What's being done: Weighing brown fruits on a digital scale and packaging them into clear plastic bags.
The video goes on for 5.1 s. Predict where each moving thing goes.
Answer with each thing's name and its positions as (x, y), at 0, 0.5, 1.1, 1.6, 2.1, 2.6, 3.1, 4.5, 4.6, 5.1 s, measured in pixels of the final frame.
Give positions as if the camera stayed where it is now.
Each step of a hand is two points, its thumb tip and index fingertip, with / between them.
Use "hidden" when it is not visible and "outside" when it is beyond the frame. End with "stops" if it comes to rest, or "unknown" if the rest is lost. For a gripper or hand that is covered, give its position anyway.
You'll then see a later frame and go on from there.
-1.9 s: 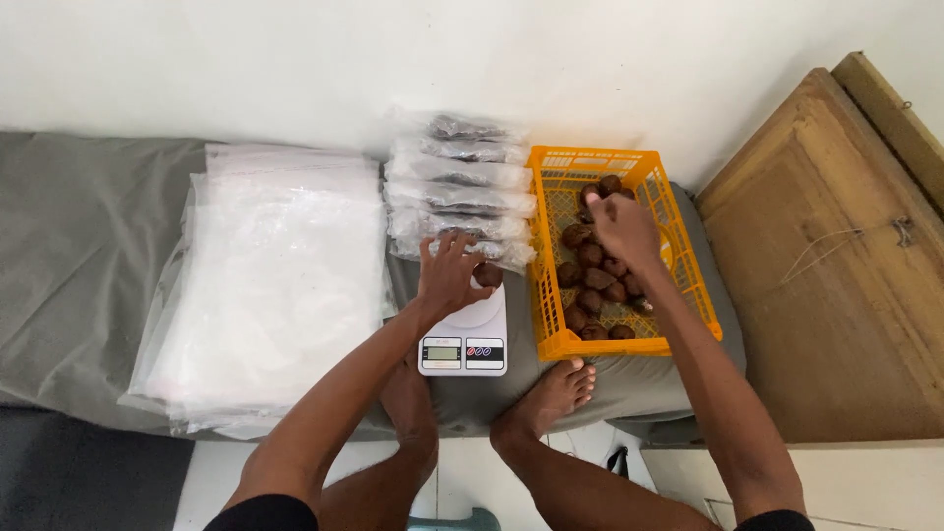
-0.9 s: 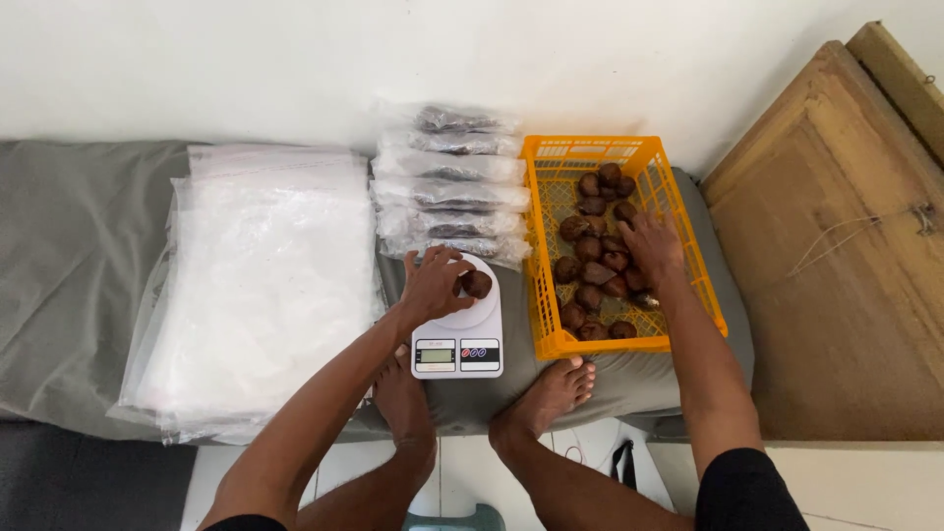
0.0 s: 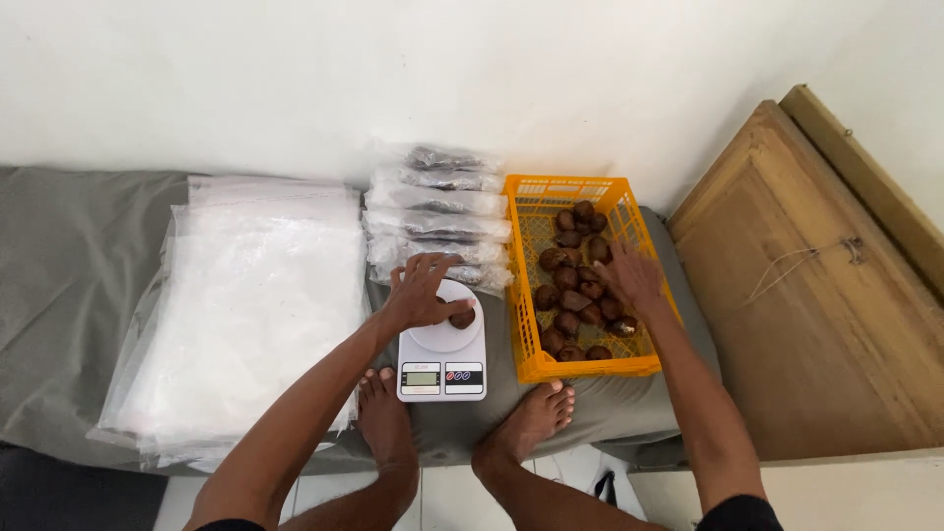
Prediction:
clear plastic bag: (258, 317) (258, 317) (258, 317) (258, 317) (258, 317) (258, 317) (258, 317) (449, 218) (462, 226) (468, 219)
brown fruit with pointed tip: hidden (546, 243) (468, 258) (432, 322) (447, 335) stops
left hand: (471, 304)/(460, 258) (498, 260)/(491, 229) (476, 271)/(471, 247) (428, 342)/(440, 310) (438, 349)/(456, 322) (439, 349)/(461, 321) (445, 354)/(449, 321) (384, 227)/(382, 224) (387, 223)/(387, 225) (387, 167)/(404, 149)
right hand: (595, 266)/(610, 244) (563, 235)/(533, 260) (493, 266)/(474, 284) (458, 344)/(455, 331) (478, 316)/(474, 310) (466, 324)/(471, 317) (475, 318)/(485, 319) (537, 243)/(542, 193) (537, 239)/(541, 225) (519, 240)/(518, 249)

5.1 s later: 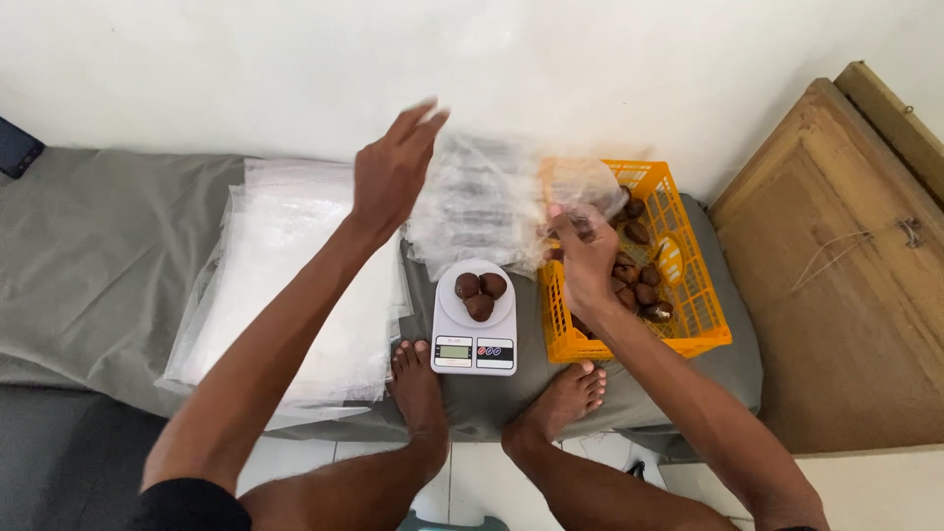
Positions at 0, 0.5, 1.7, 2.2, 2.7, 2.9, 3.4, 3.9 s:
clear plastic bag: (504, 192) (522, 171) (511, 252) (510, 268) (497, 233) (504, 227) (496, 244) (525, 237)
left hand: (430, 133)/(447, 116) (536, 307)/(520, 214) (429, 307)/(421, 305) (431, 299)/(419, 288) (408, 270)/(408, 258) (409, 275)/(422, 262) (397, 243)/(398, 235) (408, 204)/(420, 194)
right hand: (555, 207)/(554, 217) (582, 222)/(559, 246) (591, 305)/(594, 307) (583, 312)/(586, 309) (605, 270)/(610, 266) (609, 272)/(614, 266) (609, 266)/(610, 251) (634, 274)/(649, 271)

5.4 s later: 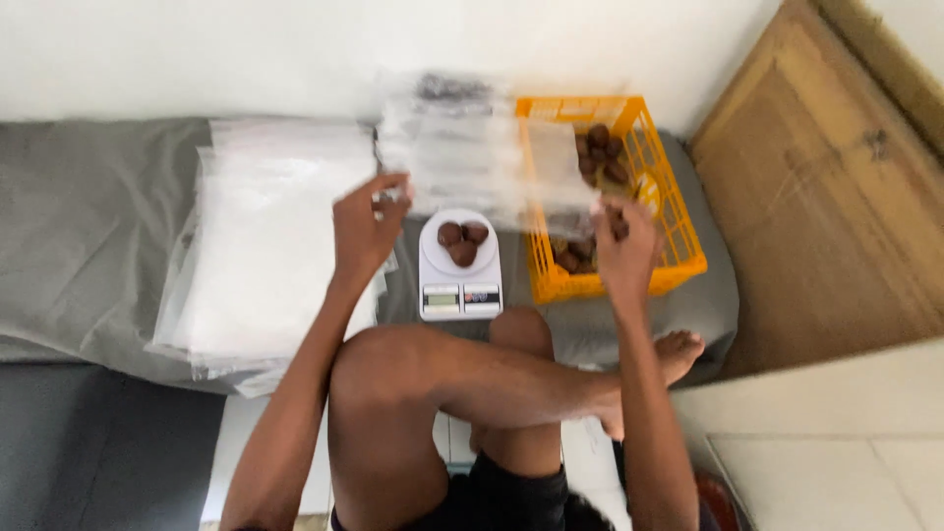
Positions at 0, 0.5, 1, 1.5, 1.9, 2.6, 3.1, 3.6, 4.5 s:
clear plastic bag: (494, 170) (462, 188) (473, 187) (474, 233) (476, 248) (490, 199) (493, 172) (488, 186) (496, 177)
left hand: (402, 196)/(404, 179) (385, 234)/(385, 215) (411, 232)/(415, 223) (401, 236)/(413, 239) (405, 252)/(405, 264) (428, 252)/(396, 272) (431, 248)/(408, 263) (445, 252)/(411, 262) (432, 239)/(408, 231)
right hand: (606, 213)/(606, 208) (545, 243)/(543, 222) (556, 230)/(554, 222) (556, 253)/(548, 249) (571, 271)/(566, 271) (569, 282)/(596, 294) (554, 274)/(575, 277) (573, 265)/(579, 271) (566, 262)/(576, 251)

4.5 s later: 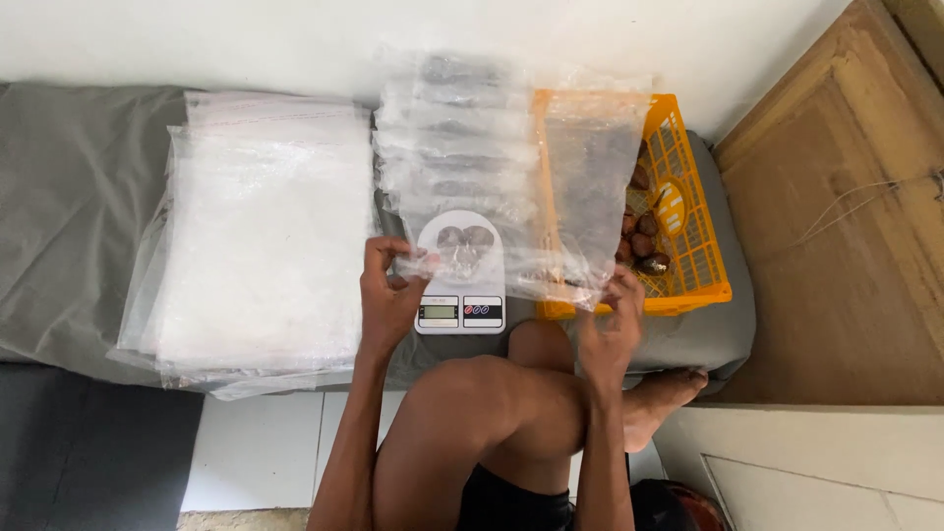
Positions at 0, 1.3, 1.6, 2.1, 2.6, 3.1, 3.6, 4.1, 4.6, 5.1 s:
clear plastic bag: (510, 192) (500, 274) (507, 277) (503, 245) (494, 199) (488, 208) (492, 212) (495, 221) (491, 230) (485, 261)
left hand: (433, 262)/(405, 251) (423, 253)/(434, 256) (418, 250)/(426, 253) (430, 252)/(421, 236) (408, 231)/(400, 226) (411, 243)/(397, 228) (420, 245)/(406, 228) (426, 248)/(415, 233) (417, 246)/(425, 243) (402, 242)/(411, 248)
right hand: (583, 292)/(595, 281) (580, 270)/(571, 261) (590, 274)/(576, 266) (607, 249)/(598, 241) (598, 248)/(619, 227) (582, 257)/(594, 234) (579, 256)/(590, 235) (582, 254)/(588, 239) (574, 255)/(567, 241) (566, 261)/(555, 259)

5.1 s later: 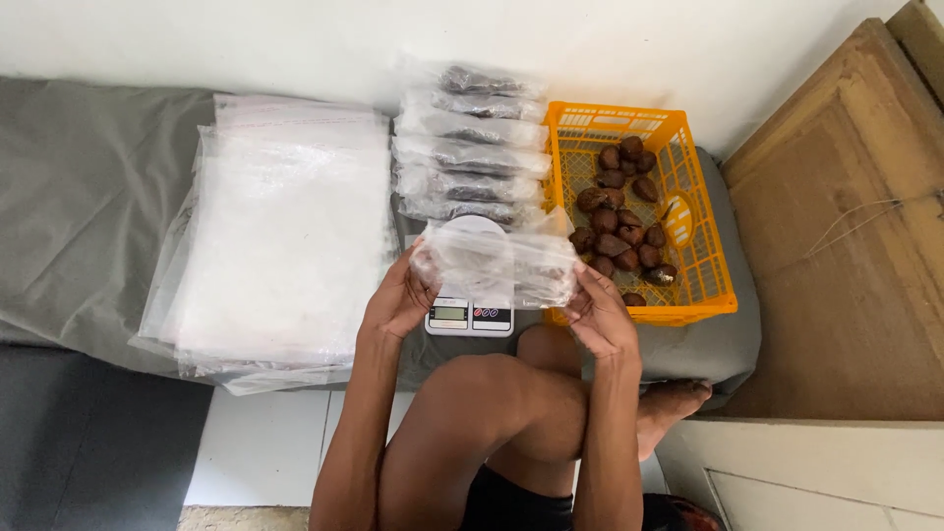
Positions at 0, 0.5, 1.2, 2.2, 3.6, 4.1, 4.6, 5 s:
clear plastic bag: (496, 263) (494, 260) (495, 247) (501, 241) (490, 254) (487, 257) (496, 250) (498, 241)
left hand: (416, 242)/(425, 248) (398, 245)/(401, 258) (423, 247)/(400, 215) (430, 248)/(411, 240) (399, 230)/(413, 240) (388, 242)/(402, 237) (447, 263)/(425, 240) (435, 250)/(418, 217)
right hand: (575, 265)/(563, 264) (589, 271)/(580, 272) (580, 265)/(584, 256) (585, 264)/(595, 249) (578, 259)/(572, 262) (575, 252)/(566, 256) (572, 269)/(581, 247) (564, 256)/(576, 261)

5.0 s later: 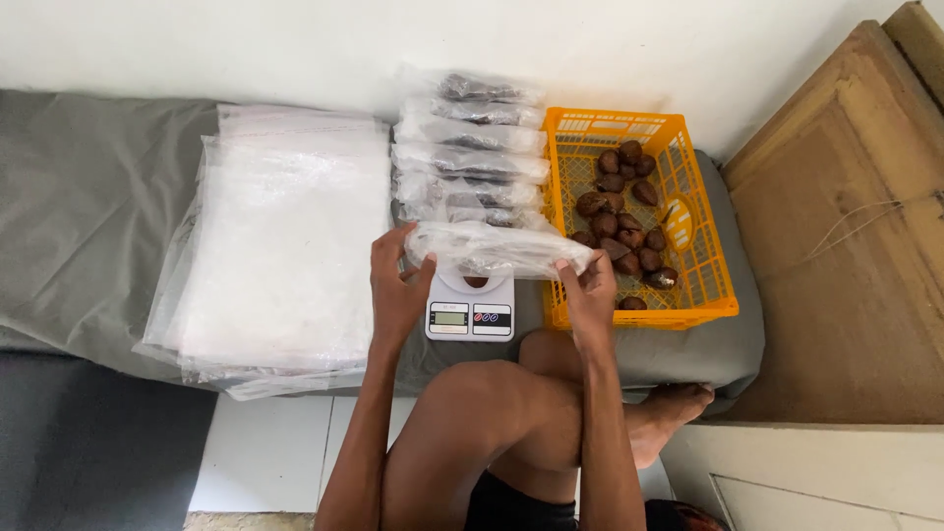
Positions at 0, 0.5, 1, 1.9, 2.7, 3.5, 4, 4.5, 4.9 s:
clear plastic bag: (496, 248) (500, 229) (502, 228) (499, 240) (482, 277) (502, 246) (508, 243) (504, 236) (501, 251)
left hand: (432, 257)/(415, 225) (428, 249)/(415, 237) (442, 252)/(423, 231) (434, 256)/(429, 243) (394, 254)/(404, 255) (435, 273)/(424, 246) (423, 264)/(413, 227) (434, 260)/(417, 231) (429, 264)/(432, 250)
right hand: (562, 263)/(573, 268) (595, 266)/(603, 252) (578, 262)/(586, 245) (578, 262)/(573, 249) (568, 283)/(559, 279) (580, 275)/(576, 277) (596, 274)/(600, 263) (573, 268)/(596, 242) (579, 265)/(584, 248)

